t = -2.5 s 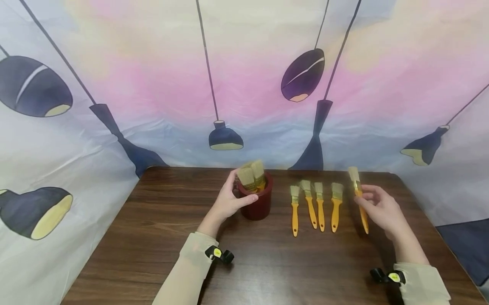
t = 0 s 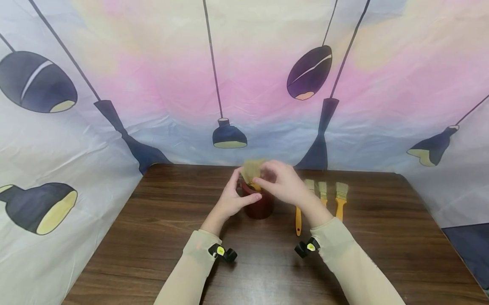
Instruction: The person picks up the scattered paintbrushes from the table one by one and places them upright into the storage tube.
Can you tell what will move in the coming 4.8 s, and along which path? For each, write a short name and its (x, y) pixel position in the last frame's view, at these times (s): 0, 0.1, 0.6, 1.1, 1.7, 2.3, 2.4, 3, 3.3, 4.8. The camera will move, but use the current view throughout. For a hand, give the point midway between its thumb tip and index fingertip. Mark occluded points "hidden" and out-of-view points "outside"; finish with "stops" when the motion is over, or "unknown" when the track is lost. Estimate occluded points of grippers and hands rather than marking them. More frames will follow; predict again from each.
wide yellow-handled paintbrush: (341, 203) (341, 203) (341, 203) (341, 203) (341, 203) (341, 203) (341, 203) (341, 203) (346, 207) (353, 206)
right hand: (250, 178) (250, 179) (248, 178) (248, 181) (285, 173) (328, 184) (332, 186) (342, 200) (338, 202) (345, 201)

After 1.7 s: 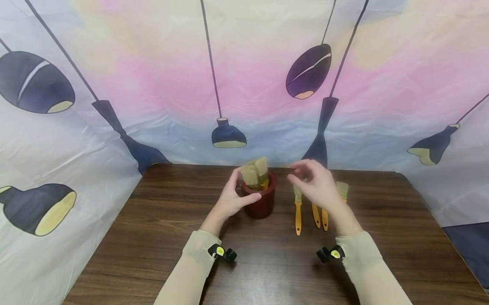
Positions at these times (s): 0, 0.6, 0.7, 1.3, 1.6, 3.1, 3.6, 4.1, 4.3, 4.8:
wide yellow-handled paintbrush: (343, 193) (343, 193) (343, 193) (343, 193) (343, 207) (350, 205) (351, 201) (348, 192) (347, 188) (346, 181)
right hand: (285, 173) (328, 183) (332, 185) (342, 200) (338, 201) (345, 200) (346, 197) (342, 186) (341, 183) (339, 180)

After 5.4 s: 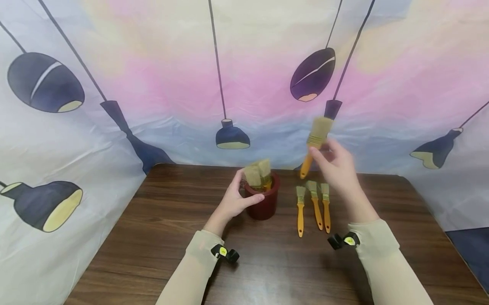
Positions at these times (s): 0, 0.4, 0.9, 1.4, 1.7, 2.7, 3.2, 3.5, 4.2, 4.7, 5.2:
wide yellow-handled paintbrush: (314, 147) (290, 142) (269, 163) (266, 176) stops
right hand: (306, 146) (284, 141) (264, 162) (263, 176) (264, 171) (262, 174) (269, 171) (291, 171) (324, 189) (324, 197) (322, 202)

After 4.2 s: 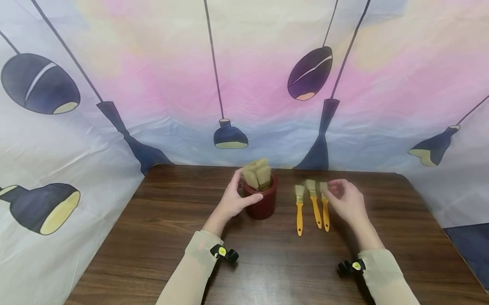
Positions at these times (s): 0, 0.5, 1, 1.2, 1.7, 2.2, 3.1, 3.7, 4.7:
yellow-handled paintbrush: (325, 207) (325, 207) (325, 205) (331, 206) (333, 206) (335, 206) (331, 186) (305, 153) (270, 168)
right hand: (323, 187) (323, 195) (321, 200) (324, 201) (325, 203) (327, 203) (325, 180) (298, 150) (265, 165)

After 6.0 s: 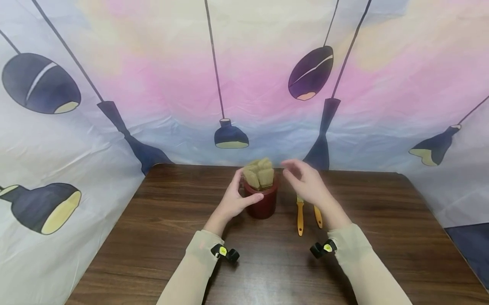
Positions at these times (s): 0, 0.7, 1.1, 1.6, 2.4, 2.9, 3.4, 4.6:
yellow-handled paintbrush: (318, 216) (318, 216) (318, 216) (319, 204) (325, 204) (325, 202) (326, 198) (317, 172)
right hand: (276, 168) (311, 182) (311, 192) (310, 200) (316, 200) (316, 198) (317, 194) (309, 170)

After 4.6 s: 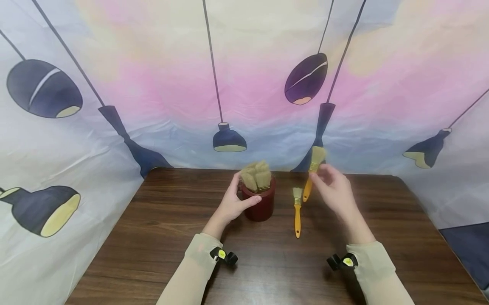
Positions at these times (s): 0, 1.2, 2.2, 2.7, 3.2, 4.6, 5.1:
yellow-handled paintbrush: (313, 174) (267, 173) (259, 181) (257, 184) stops
yellow-handled paintbrush: (297, 212) (297, 212) (297, 212) (297, 212) (297, 212) (311, 210) (309, 193)
right hand: (305, 172) (261, 176) (255, 183) (260, 184) (296, 189) (303, 209) (304, 190)

